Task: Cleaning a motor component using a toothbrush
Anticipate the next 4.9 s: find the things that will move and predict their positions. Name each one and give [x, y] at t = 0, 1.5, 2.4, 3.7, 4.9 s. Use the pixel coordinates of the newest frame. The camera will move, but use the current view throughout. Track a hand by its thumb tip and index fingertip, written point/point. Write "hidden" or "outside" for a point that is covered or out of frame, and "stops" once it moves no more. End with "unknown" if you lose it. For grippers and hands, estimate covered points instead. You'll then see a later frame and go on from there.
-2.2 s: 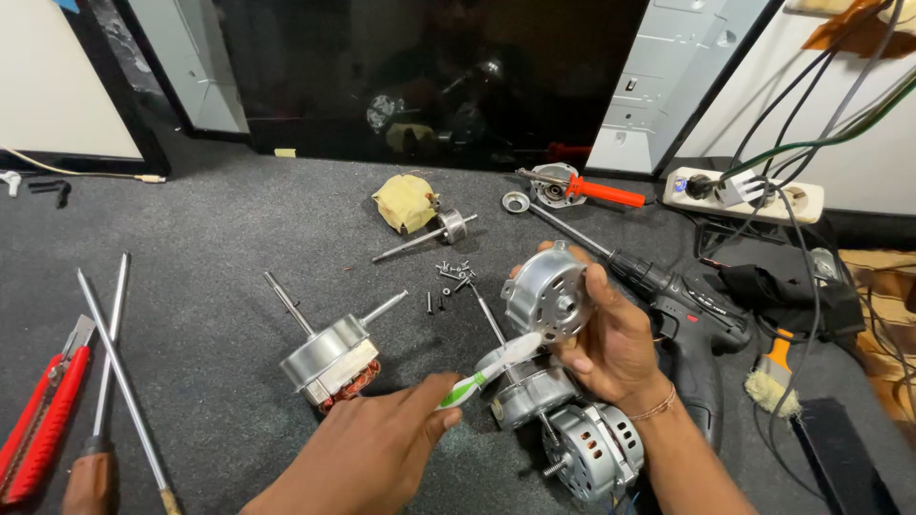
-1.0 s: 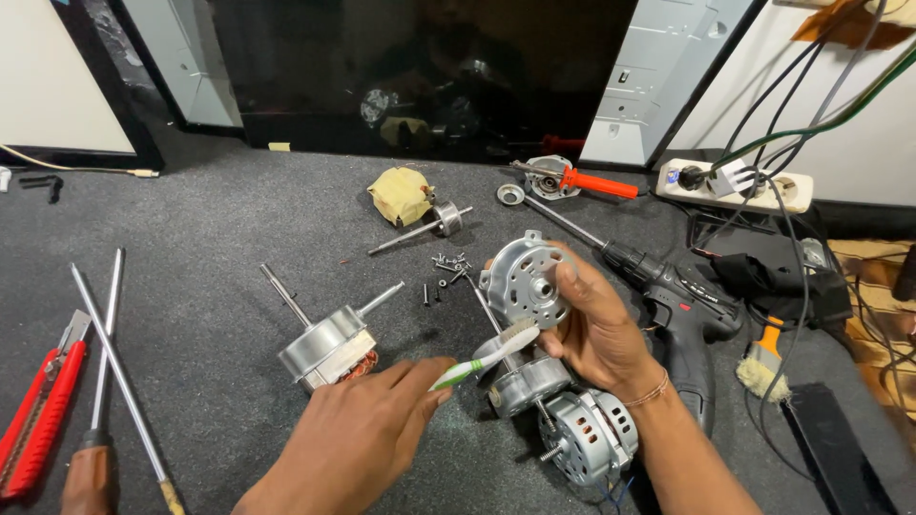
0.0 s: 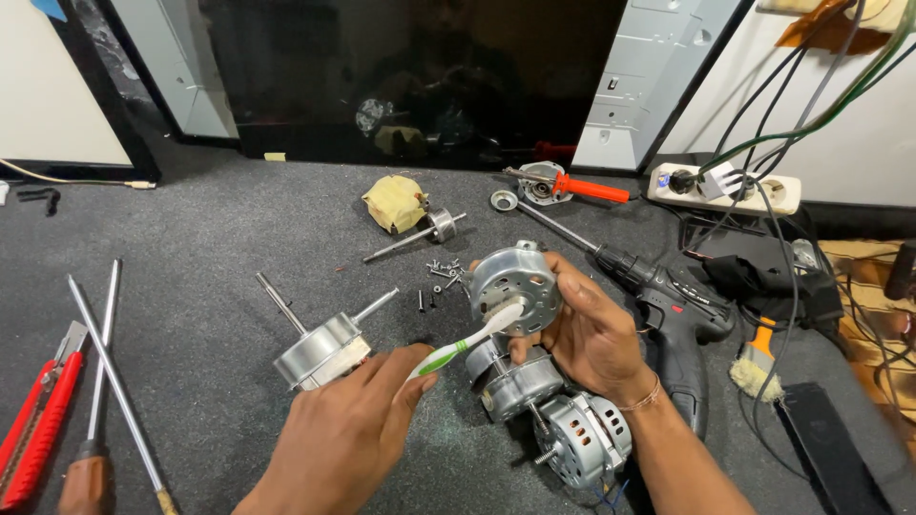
green and white toothbrush: [459, 348] [453, 350] [440, 331] [443, 331] [454, 341]
left hand: [426, 384]/[426, 359] [416, 382]/[416, 359] [405, 364]/[406, 337] [410, 370]/[413, 337] [415, 370]/[417, 343]
right hand: [559, 280]/[516, 285] [549, 293]/[526, 294] [542, 290]/[520, 291] [539, 289]/[513, 284] [535, 296]/[510, 288]

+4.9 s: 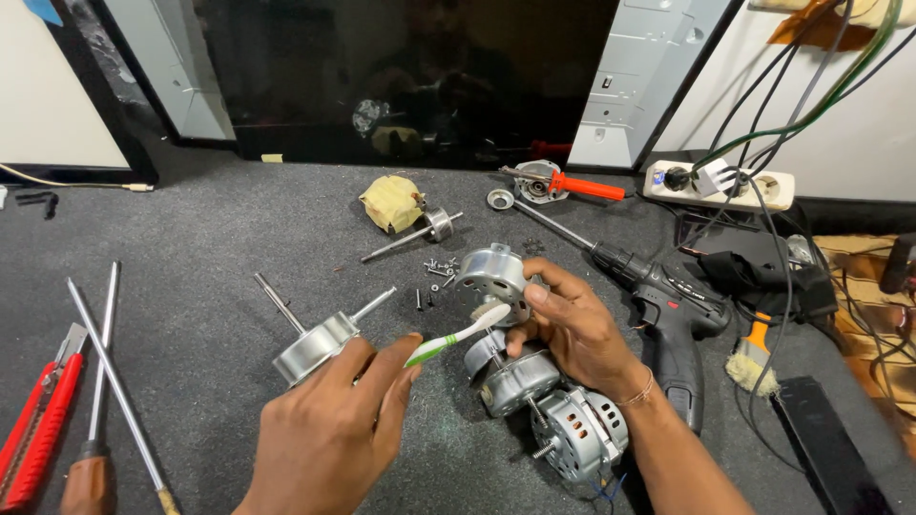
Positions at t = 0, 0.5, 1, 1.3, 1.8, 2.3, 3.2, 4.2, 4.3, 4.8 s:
left hand: [411, 369]/[413, 343] [405, 365]/[404, 340] [411, 370]/[411, 342] [414, 376]/[417, 345] [409, 370]/[411, 341] [414, 368]/[417, 336] [419, 379]/[426, 343] [410, 370]/[426, 331] stops
right hand: [529, 295]/[505, 287] [527, 296]/[502, 288] [527, 296]/[501, 284] [527, 294]/[502, 286] [528, 295]/[504, 285] [527, 295]/[502, 287] [529, 295]/[501, 284] [527, 295]/[501, 287] [514, 315]/[502, 288] [510, 319]/[510, 290]

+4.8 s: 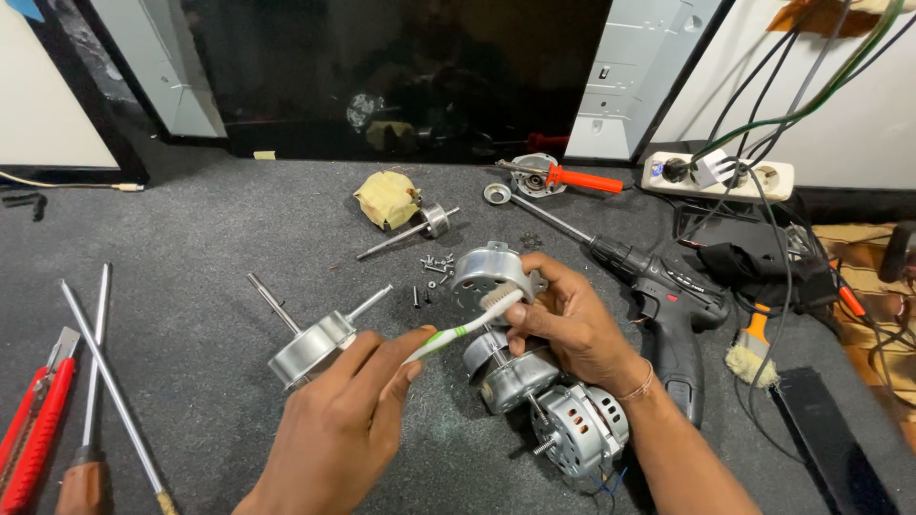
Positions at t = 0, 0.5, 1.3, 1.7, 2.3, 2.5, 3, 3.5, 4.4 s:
green and white toothbrush: [458, 332] [433, 315] [461, 336] [448, 328] [462, 342] [458, 336] [461, 342] [439, 319] [429, 312]
silver perforated motor end cover: [491, 280] [499, 279] [496, 268] [490, 267] [480, 269] [477, 267] [466, 279] [458, 271] [468, 271]
left hand: [410, 373]/[428, 330] [396, 361]/[407, 319] [417, 383]/[434, 340] [402, 373]/[415, 335] [414, 377]/[431, 335] [405, 363]/[421, 329] [403, 372]/[424, 336] [381, 351]/[401, 316] [384, 353]/[394, 313]
right hand: [508, 316]/[508, 286] [522, 296]/[511, 277] [539, 272]/[525, 273] [525, 297]/[510, 262] [508, 313]/[500, 265] [501, 315]/[494, 275] [498, 327]/[490, 285] [492, 322]/[473, 297] [492, 317]/[480, 307]

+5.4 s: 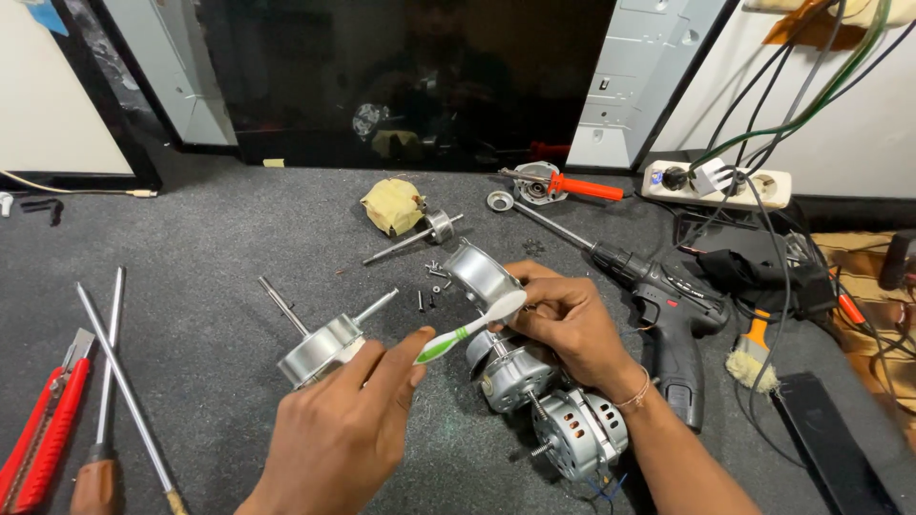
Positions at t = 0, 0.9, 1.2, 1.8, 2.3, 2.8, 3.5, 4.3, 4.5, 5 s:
green and white toothbrush: [459, 333] [430, 311] [434, 315] [446, 324] [428, 318] [438, 320] [451, 327] stops
silver perforated motor end cover: [481, 280] [517, 292] [519, 292] [515, 291] [514, 288] [512, 288] [518, 281] [511, 280] stops
left hand: [415, 375]/[427, 332] [400, 363]/[406, 328] [403, 365]/[410, 331] [409, 371]/[420, 335] [403, 374]/[405, 338] [411, 374]/[414, 334] [416, 375]/[423, 333] [416, 376]/[423, 337] [415, 373]/[420, 336] [415, 381]/[420, 343]
right hand: [505, 321]/[498, 317] [541, 320]/[516, 287] [540, 314]/[517, 292] [539, 317]/[521, 296] [537, 310]/[527, 301] [535, 306]/[524, 296] [549, 306]/[533, 288] [561, 297]/[531, 273] [551, 291]/[523, 268] [553, 283]/[520, 270]

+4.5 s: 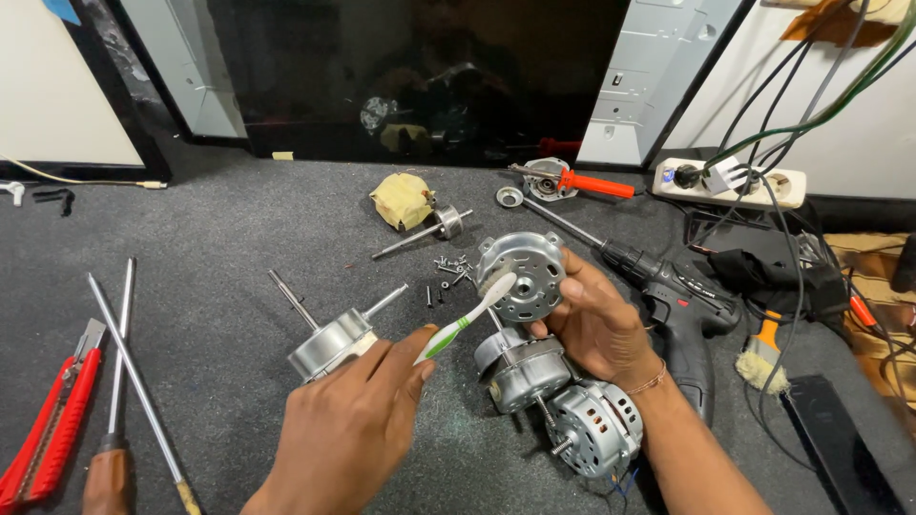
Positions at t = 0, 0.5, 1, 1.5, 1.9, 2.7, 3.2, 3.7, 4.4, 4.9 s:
green and white toothbrush: [459, 325] [462, 330] [464, 330] [466, 341] [456, 326] [473, 338] [450, 322] [448, 322] [449, 329] [456, 327]
right hand: [562, 288]/[534, 265] [565, 281]/[531, 267] [551, 295]/[538, 283] [553, 286]/[545, 280] [556, 283]/[549, 286] [549, 290]/[546, 288] [551, 288]/[545, 286] [550, 286]/[546, 288] [551, 283]/[547, 285] [542, 297]/[540, 297]

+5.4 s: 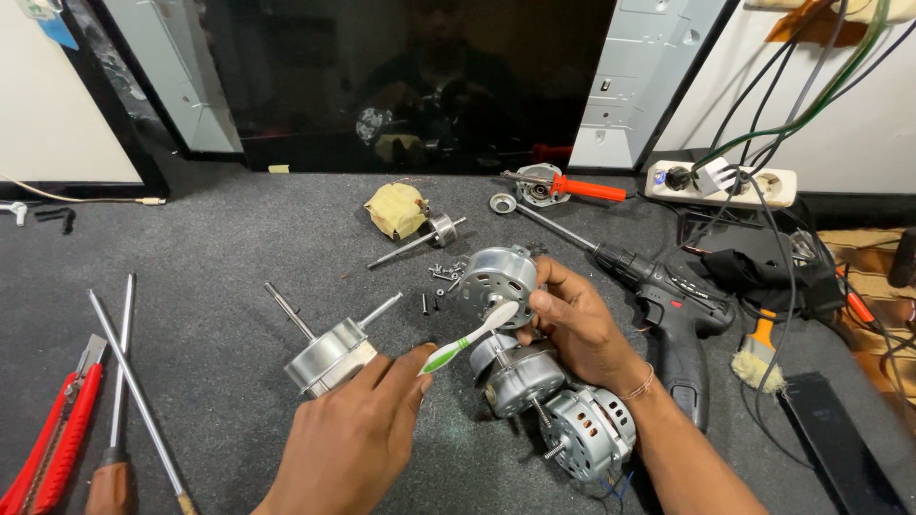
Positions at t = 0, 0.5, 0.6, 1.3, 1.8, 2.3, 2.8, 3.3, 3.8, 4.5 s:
green and white toothbrush: [461, 345] [441, 331] [435, 326] [461, 344] [449, 329] [450, 337] [454, 340] [463, 348] [473, 355] [476, 353]
left hand: [423, 386]/[428, 351] [405, 377]/[406, 344] [401, 372]/[403, 343] [423, 385]/[427, 352] [410, 375]/[414, 345] [413, 380]/[415, 352] [414, 385]/[418, 355] [423, 389]/[429, 359] [431, 393]/[440, 355] [433, 393]/[442, 352]
right hand: [534, 300]/[534, 298] [541, 291]/[539, 286] [540, 292]/[539, 290] [536, 297]/[541, 299] [534, 299]/[540, 300] [537, 288]/[542, 293] [545, 274]/[553, 287] [545, 271]/[545, 284] [538, 298]/[542, 306] [537, 299]/[545, 309]

